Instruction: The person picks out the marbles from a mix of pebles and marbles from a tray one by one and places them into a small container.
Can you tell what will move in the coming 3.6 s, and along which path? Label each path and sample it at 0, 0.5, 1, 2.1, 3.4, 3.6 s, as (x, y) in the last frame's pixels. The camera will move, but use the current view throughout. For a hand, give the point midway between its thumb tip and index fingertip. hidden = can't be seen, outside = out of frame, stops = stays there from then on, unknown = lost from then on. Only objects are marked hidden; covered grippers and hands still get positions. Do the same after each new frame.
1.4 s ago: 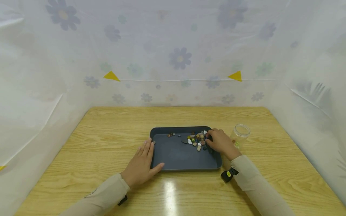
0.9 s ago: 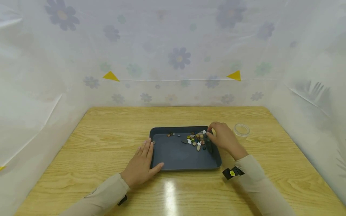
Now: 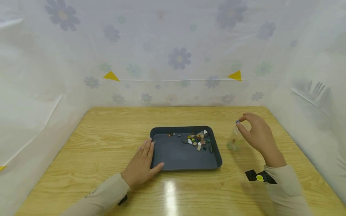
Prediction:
blue glass marble: (237, 122) (243, 127) (241, 130) (232, 140) hidden hidden
right hand: (239, 124) (244, 130) (243, 132) (242, 132) (208, 128) unknown

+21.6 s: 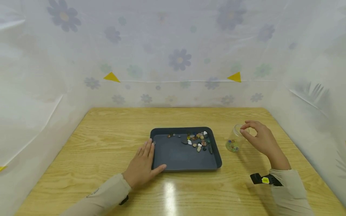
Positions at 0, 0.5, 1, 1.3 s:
right hand: (242, 130) (237, 124) (220, 122) unknown

